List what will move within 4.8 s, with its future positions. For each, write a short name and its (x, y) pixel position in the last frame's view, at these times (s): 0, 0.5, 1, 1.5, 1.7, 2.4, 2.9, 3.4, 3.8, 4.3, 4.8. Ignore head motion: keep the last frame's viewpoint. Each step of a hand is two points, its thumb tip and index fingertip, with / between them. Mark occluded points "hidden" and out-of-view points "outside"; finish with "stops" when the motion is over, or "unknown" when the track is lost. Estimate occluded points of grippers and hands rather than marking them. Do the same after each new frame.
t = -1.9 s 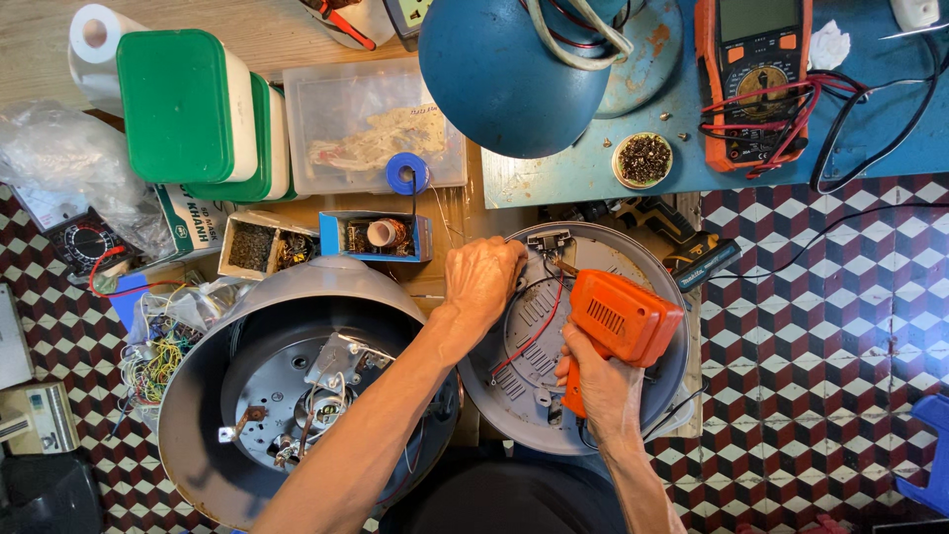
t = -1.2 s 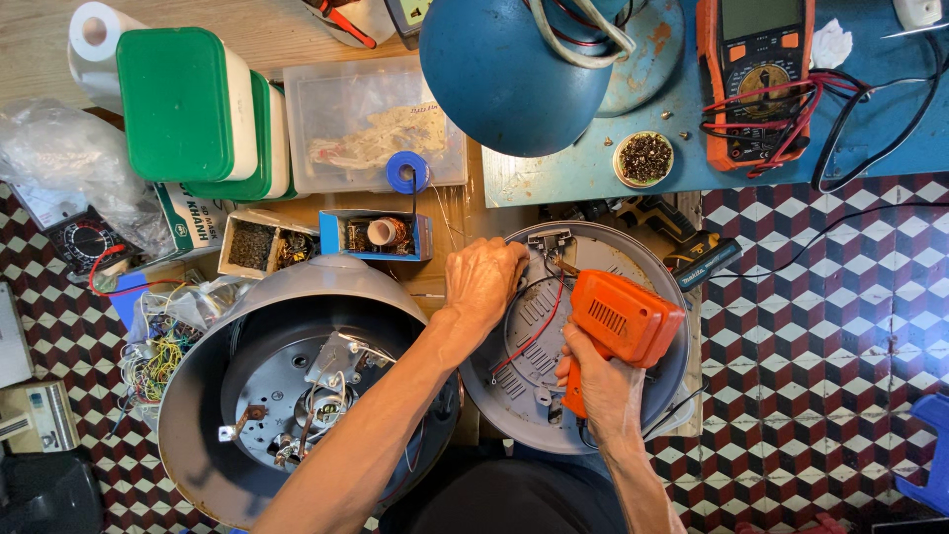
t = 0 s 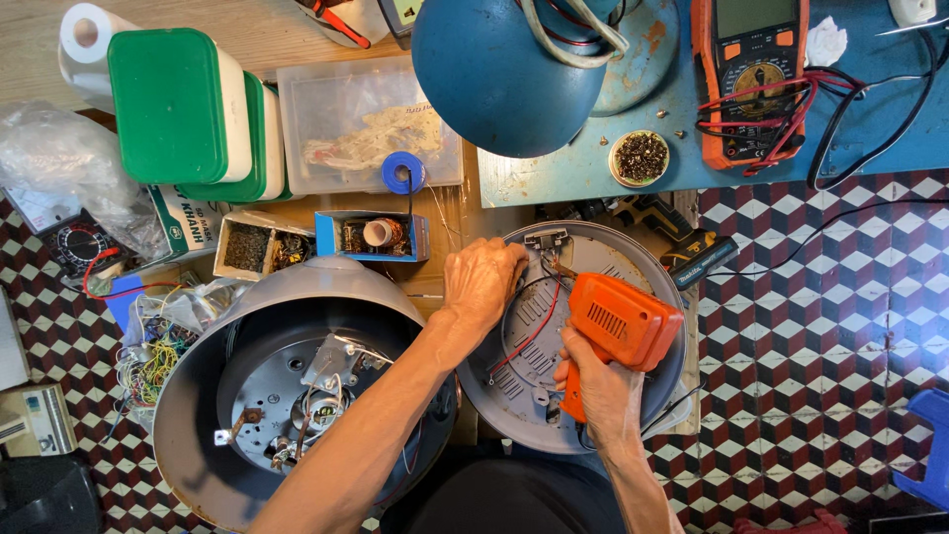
orange soldering gun: (623, 320) (624, 323) (624, 322) (625, 321) (624, 320) (625, 319) (624, 319) (901, 418) outside outside outside
round grey cooker base cover with wires: (569, 337) (569, 337) (570, 338) (570, 337) (570, 338) (571, 337) (570, 337) (568, 339) (568, 339) (568, 339) (566, 316)
left hand: (519, 264)/(521, 258) (515, 266)/(519, 259) (512, 268)/(523, 258) (513, 266)/(522, 258) (514, 266)/(523, 257) (521, 263)/(521, 261) (520, 261)/(518, 261) (488, 251)/(486, 222) (448, 279)/(443, 233) (507, 397)/(492, 362) (511, 421)/(509, 390)
right hand: (569, 333)/(571, 326) (570, 336)/(572, 329) (570, 336)/(571, 328) (570, 334)/(572, 328) (569, 333)/(571, 326) (570, 332)/(571, 324) (568, 330)/(569, 322) (842, 393)/(925, 381) outside (748, 269)/(758, 243) (665, 251)/(666, 220)

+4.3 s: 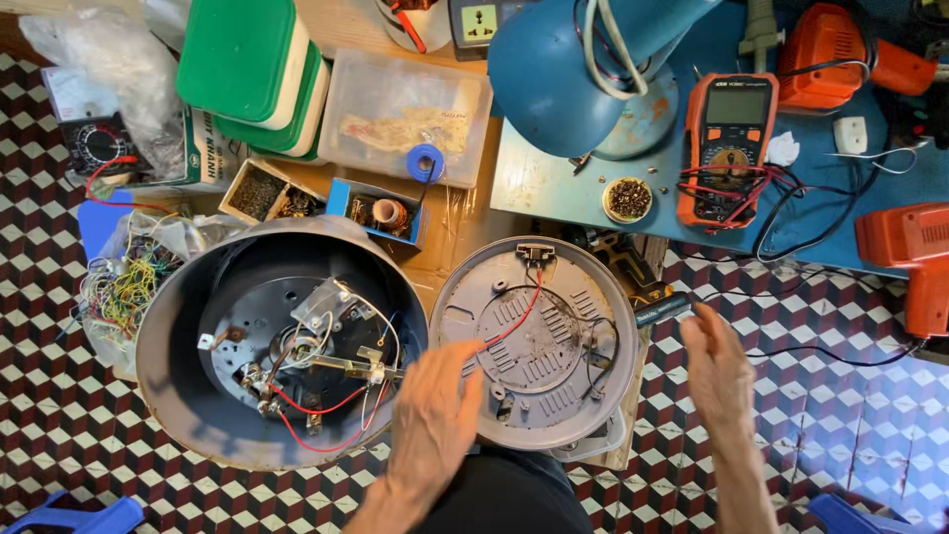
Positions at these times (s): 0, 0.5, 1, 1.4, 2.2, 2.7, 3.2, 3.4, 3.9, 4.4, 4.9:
orange soldering gun: (910, 243) (910, 243) (910, 243) (910, 243) (910, 243) (910, 243) (910, 243) (910, 243) (910, 243) (910, 243) (887, 185)
round grey cooker base cover with wires: (534, 343) (536, 331) (581, 332) (592, 330) (569, 355) (567, 358) (565, 372) (567, 377) (539, 342) (485, 304) (478, 270)
left hand: (474, 382)/(468, 350) (469, 410)/(470, 389) (514, 455)/(509, 388) (531, 453)/(527, 386) (456, 415)/(498, 417) (453, 413)/(491, 418) (449, 425)/(490, 436) (446, 422)/(485, 418) (553, 451)/(512, 402) (530, 409)/(499, 377) (482, 373)/(454, 351)
right hand: (691, 328)/(703, 311) (629, 299)/(634, 275) (652, 313)/(650, 297) (657, 320)/(664, 307) (674, 298)/(673, 274) (662, 282)/(679, 270) (653, 300)/(662, 287) (694, 329)/(690, 343) (624, 388)/(608, 366) (565, 353)/(547, 338) (857, 248)/(937, 221)

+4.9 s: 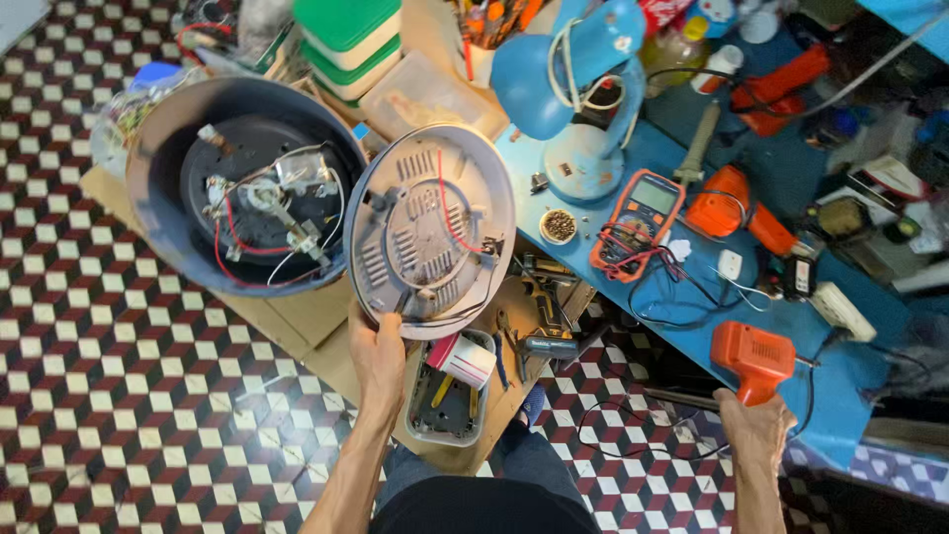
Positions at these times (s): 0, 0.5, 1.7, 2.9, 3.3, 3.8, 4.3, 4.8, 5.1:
orange soldering gun: (753, 353) (768, 401) (594, 277) (591, 279) (615, 268) (615, 237) (602, 219) (537, 206) (502, 180)
round grey cooker base cover with wires: (430, 231) (423, 214) (417, 219) (449, 170) (447, 168) (419, 166) (345, 101) (411, 101) (416, 102)
left hand: (391, 315)/(380, 290) (402, 292)/(384, 274) (377, 293)/(361, 286) (445, 228)/(398, 215) (418, 212)/(380, 188) (360, 207)/(343, 192) (286, 165)/(248, 143) (363, 180)/(330, 151) (376, 187)/(339, 153)
right hand: (719, 392)/(782, 399) (702, 393)/(746, 363) (556, 308)/(557, 315) (547, 302)/(548, 292) (571, 292)/(577, 291) (573, 267)/(573, 255) (564, 252)/(564, 246) (491, 240)/(495, 242) (464, 219)/(470, 211)

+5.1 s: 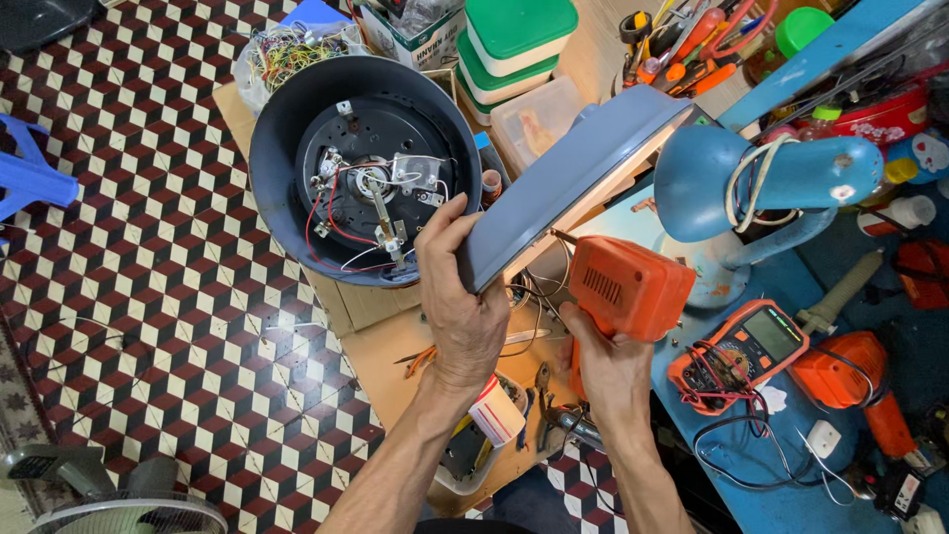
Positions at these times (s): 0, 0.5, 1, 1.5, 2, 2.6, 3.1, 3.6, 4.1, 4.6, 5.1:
orange soldering gun: (629, 289) (593, 308) (552, 330) (559, 375) (630, 343) (637, 381) (662, 440) outside outside outside outside
round grey cooker base cover with wires: (578, 187) (590, 202) (571, 222) (563, 242) (531, 271) (516, 253) (517, 260) (476, 381) (466, 373) (494, 354) (496, 357)
left hand: (494, 254)/(475, 214) (512, 274)/(500, 226) (496, 291)/(484, 258) (496, 298)/(483, 270) (434, 298)/(425, 274) (449, 306)/(429, 289) (464, 290)/(429, 255) (428, 435)/(394, 392) (424, 436)/(409, 402) (439, 408)/(441, 393) (413, 354)/(419, 351)
right hand: (568, 309)/(577, 301) (537, 314)/(551, 301) (481, 344)/(511, 328) (490, 368)/(515, 355) (575, 351)/(579, 344) (573, 384)/(575, 382) (589, 423)/(588, 420) (672, 514)/(690, 493) outside outside (620, 495)/(623, 486)

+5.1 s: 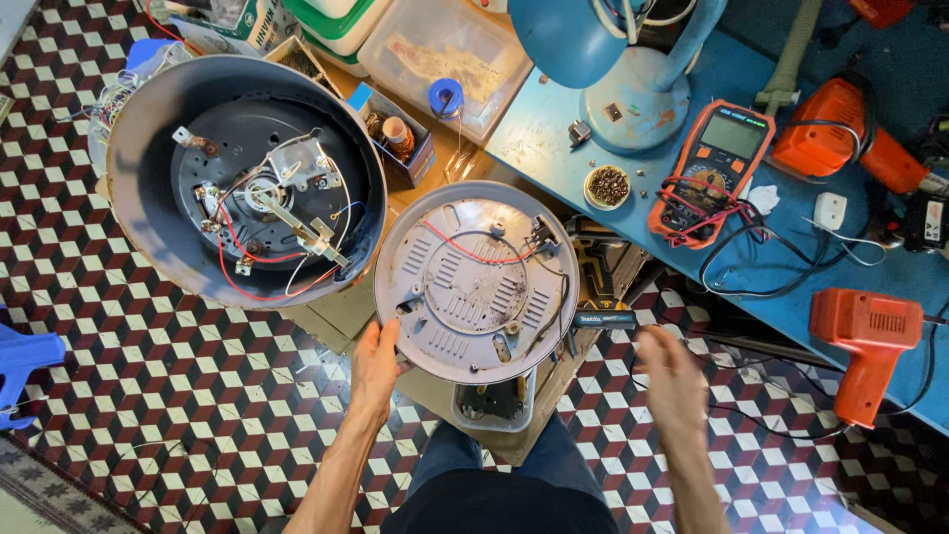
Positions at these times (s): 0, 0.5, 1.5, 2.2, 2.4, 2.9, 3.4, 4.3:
round grey cooker base cover with wires: (476, 282) (473, 289) (481, 316) stops
left hand: (394, 320)/(403, 315) (401, 363)/(397, 379) (503, 265)/(498, 255) (474, 267)/(465, 252) (475, 265)/(468, 251) (478, 258)/(473, 251) (468, 260)/(468, 254) (459, 251)/(452, 251)
right hand: (648, 345)/(650, 336) (565, 274)/(563, 262) (573, 296)/(572, 281) (547, 259)/(546, 247) (547, 260)/(547, 247) (529, 249)/(528, 241) (518, 242)/(516, 237) (511, 236)/(505, 244)

